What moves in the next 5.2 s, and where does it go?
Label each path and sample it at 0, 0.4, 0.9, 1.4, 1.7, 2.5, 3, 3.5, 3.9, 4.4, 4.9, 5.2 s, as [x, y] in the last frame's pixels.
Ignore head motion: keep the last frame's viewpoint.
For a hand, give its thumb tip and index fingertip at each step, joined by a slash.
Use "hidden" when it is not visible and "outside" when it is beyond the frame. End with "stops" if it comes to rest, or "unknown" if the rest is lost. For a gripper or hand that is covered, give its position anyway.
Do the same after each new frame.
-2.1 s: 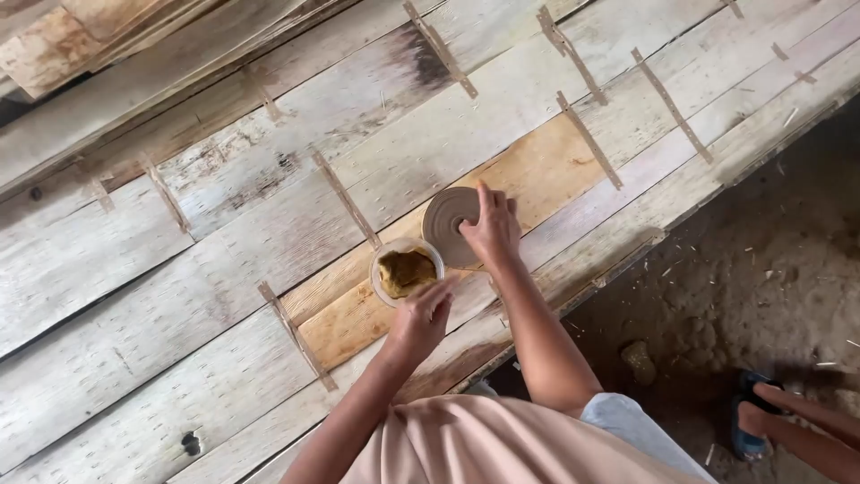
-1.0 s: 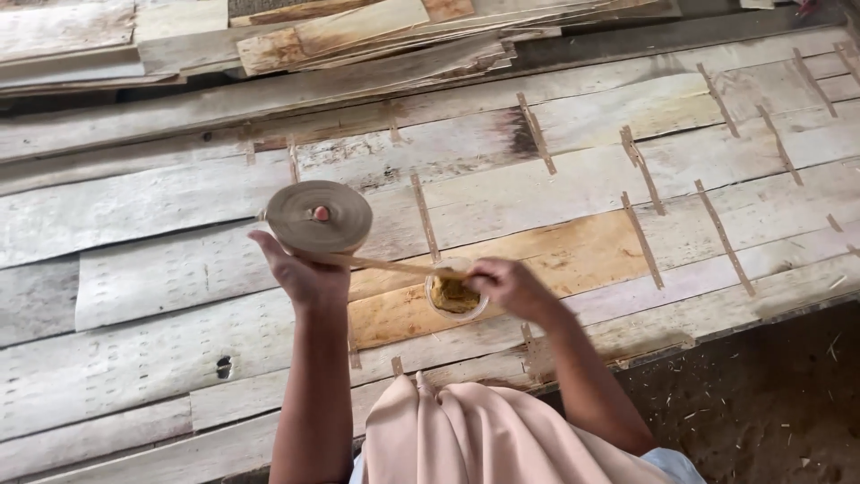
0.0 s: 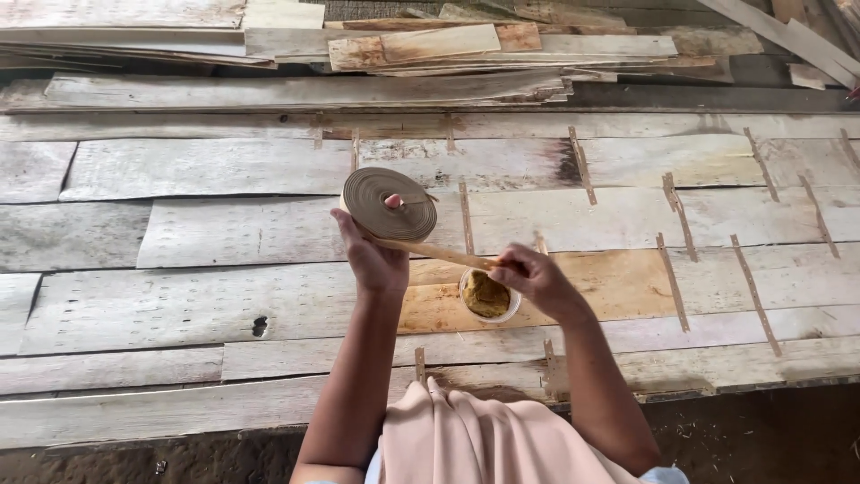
roll of brown paper tape: [390, 206] [366, 209] [376, 213] [386, 224] [377, 224] [446, 222] [435, 229] [424, 239] stops
clear plastic cup with yellow sponge: [489, 293] [489, 293] [489, 293] [489, 293] [489, 293] [489, 293] [489, 293] [441, 315] [329, 293] [298, 300] stops
long strip of perforated brown tape: [457, 257] [540, 287] [568, 285] [570, 264] [545, 270] [562, 273] [542, 254] [460, 250] [468, 276] [410, 341] [478, 349] [478, 356]
left hand: [327, 213]/[360, 188] [309, 215]/[342, 189] [312, 223]/[345, 197] [322, 238]/[359, 207] [315, 237]/[352, 210] [409, 221]/[436, 213] [469, 263]/[457, 231] [433, 299]/[431, 299] [310, 285]/[309, 258] [312, 324]/[329, 337] [335, 332]/[344, 344] [326, 333]/[334, 347]
right hand: [493, 277]/[495, 275] [627, 267]/[639, 242] [489, 262]/[486, 262] [449, 270]/[454, 248] [475, 288]/[478, 286] [462, 284]/[468, 288] [665, 195]/[666, 197] [491, 208]/[478, 205] [347, 272]/[333, 267] [367, 191]/[364, 185] [365, 351]/[339, 319] [381, 358]/[351, 325]

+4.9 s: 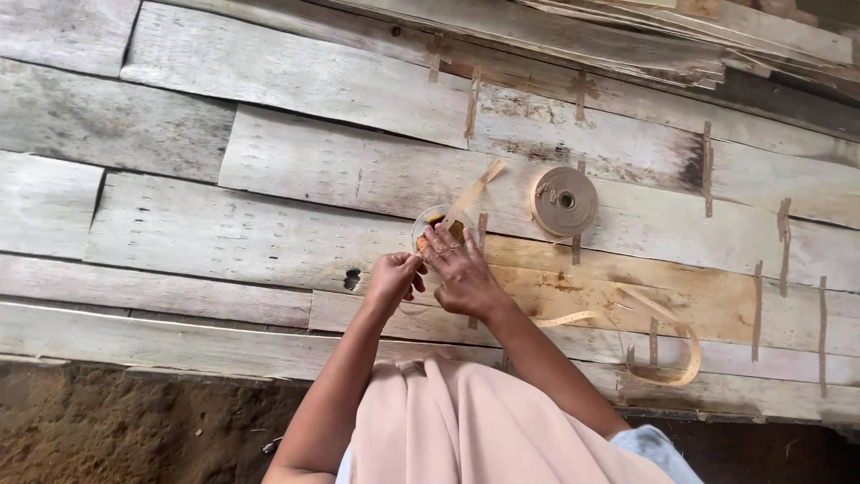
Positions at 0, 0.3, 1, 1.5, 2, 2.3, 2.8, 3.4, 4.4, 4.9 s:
long strip of perforated brown tape: [571, 319] [571, 327] [509, 358] [489, 338] [524, 341] [528, 336] stops
left hand: [419, 259]/[425, 272] [422, 266]/[427, 282] [399, 227]/[417, 219] [453, 181]/[449, 182] [431, 130]/[429, 130] [427, 133]/[427, 131] [430, 143]/[428, 139] [428, 156]/[437, 146] [424, 181]/[434, 148] [425, 182]/[434, 148]
right hand: [445, 285]/[423, 245] [452, 291]/[427, 249] [431, 258]/[426, 246] [476, 167]/[485, 146] [420, 223]/[424, 218] [415, 228]/[413, 220] [413, 235]/[412, 226] [414, 235]/[413, 226] [412, 232]/[405, 228] [392, 228]/[382, 224]

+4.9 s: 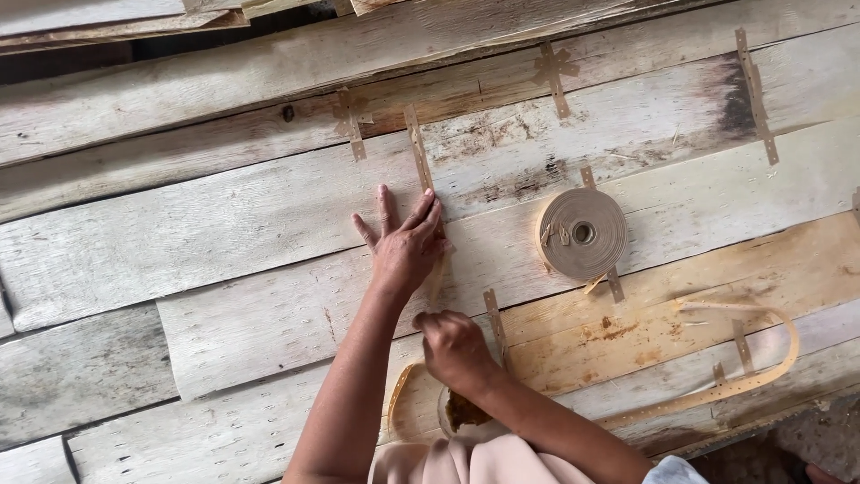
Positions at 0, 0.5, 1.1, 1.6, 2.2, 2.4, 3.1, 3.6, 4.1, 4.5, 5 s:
clear plastic cup with yellow sponge: [470, 413] [470, 413] [470, 413] [506, 408] [349, 464] stops
long strip of perforated brown tape: [625, 417] [643, 412] [631, 400] outside outside outside outside outside outside [596, 479] [598, 464]
left hand: [445, 248]/[441, 204] [458, 157]/[435, 110] [486, 184]/[475, 143] [497, 358]/[497, 343] [340, 399]/[287, 394] [352, 455]/[416, 423] outside outside outside [375, 425]/[369, 416] [376, 409]/[369, 405]
right hand: [429, 324]/[418, 323] [495, 290]/[489, 279] [506, 286]/[500, 277] [573, 345]/[565, 329] outside outside outside outside outside outside outside

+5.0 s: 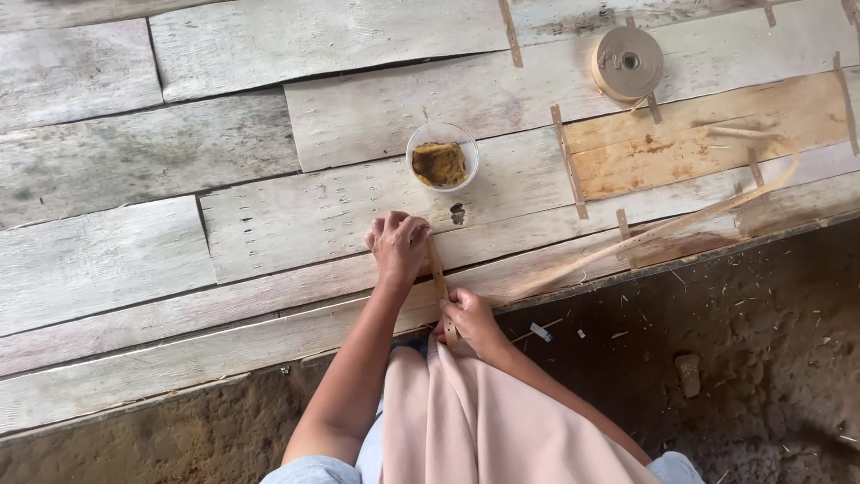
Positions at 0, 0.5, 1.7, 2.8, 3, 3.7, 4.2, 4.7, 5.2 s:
long strip of perforated brown tape: [625, 245] [624, 244] [637, 230] [649, 222] [652, 222] [638, 216] [647, 218] [665, 224] [656, 239]
left hand: [431, 230]/[425, 228] [421, 229]/[429, 228] [440, 262]/[434, 224] [440, 286]/[435, 223] [446, 284]/[428, 218] [441, 284]/[417, 214] [443, 291]/[420, 214] [430, 235]/[433, 201] [509, 222]/[508, 234]
right hand: [436, 304]/[437, 309] [438, 298]/[437, 307] [441, 293]/[442, 304] [446, 273]/[445, 271] [475, 237]/[508, 206] [423, 219]/[474, 188] [427, 264]/[471, 210] [446, 281]/[460, 238] [503, 239]/[480, 209]

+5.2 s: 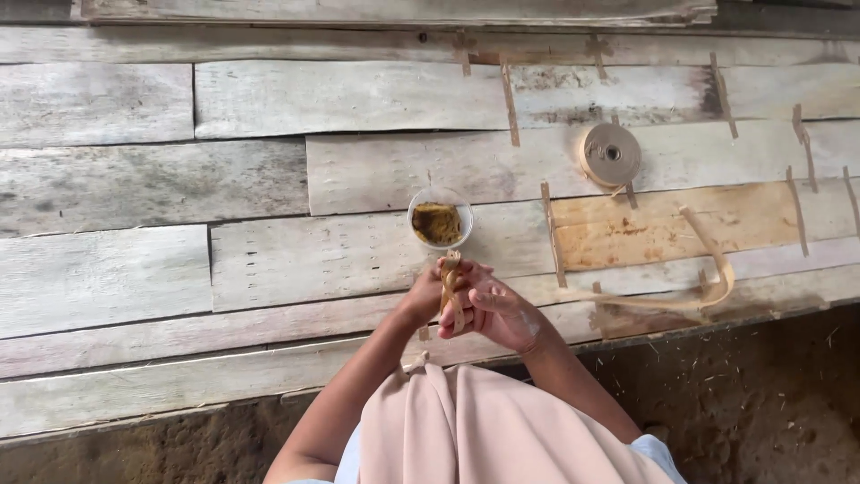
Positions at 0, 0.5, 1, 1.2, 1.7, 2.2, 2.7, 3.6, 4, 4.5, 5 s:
long strip of perforated brown tape: [605, 298] [491, 294] [475, 302] [466, 305] [457, 301] [493, 311] [464, 306] [430, 299] [428, 292] [438, 292] [435, 288]
left hand: [480, 274]/[479, 284] [410, 272]/[414, 281] [407, 250]/[411, 264] [408, 255]/[411, 271] [358, 287]/[365, 313] [353, 284]/[356, 264] [311, 243]/[342, 208] [303, 153]/[307, 146] [300, 145]/[306, 141] [300, 144]/[296, 140] [300, 141]/[293, 131]
right hand: [473, 289]/[454, 260] [512, 134]/[529, 113] [433, 270]/[406, 241] [435, 273]/[411, 246] [438, 265]/[408, 232] [334, 223]/[339, 181] [335, 271]/[344, 254] [302, 227]/[303, 233] stops

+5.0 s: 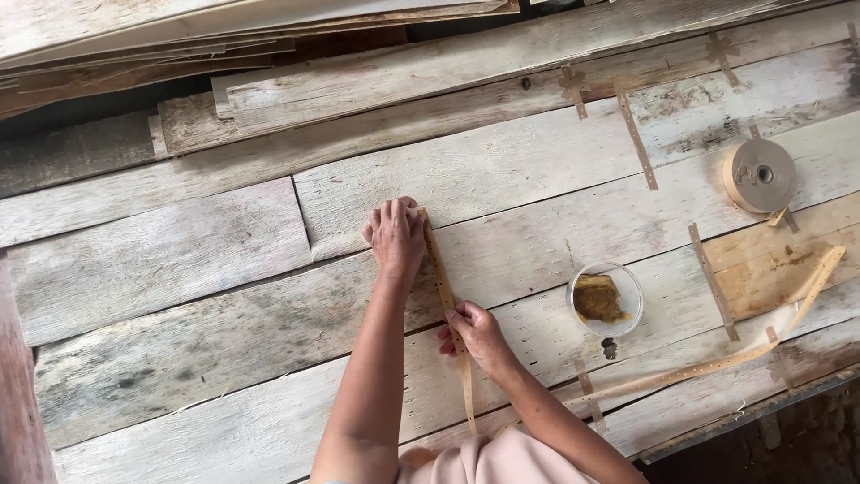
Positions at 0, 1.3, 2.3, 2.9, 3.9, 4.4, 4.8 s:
long strip of perforated brown tape: [632, 384] [635, 383] [646, 387] [646, 381] [646, 377] [653, 378] [672, 361]
left hand: [422, 218]/[414, 209] [434, 248]/[432, 217] [443, 281]/[446, 252] [453, 295]/[453, 266] [461, 329]/[447, 264] [454, 330]/[448, 263] [464, 328]/[447, 262]
right hand: [446, 312]/[447, 320] [451, 320]/[452, 333] [450, 323]/[453, 340] [444, 320]/[449, 340] [457, 340]/[455, 353] [449, 338]/[453, 346] [442, 252]/[474, 228]

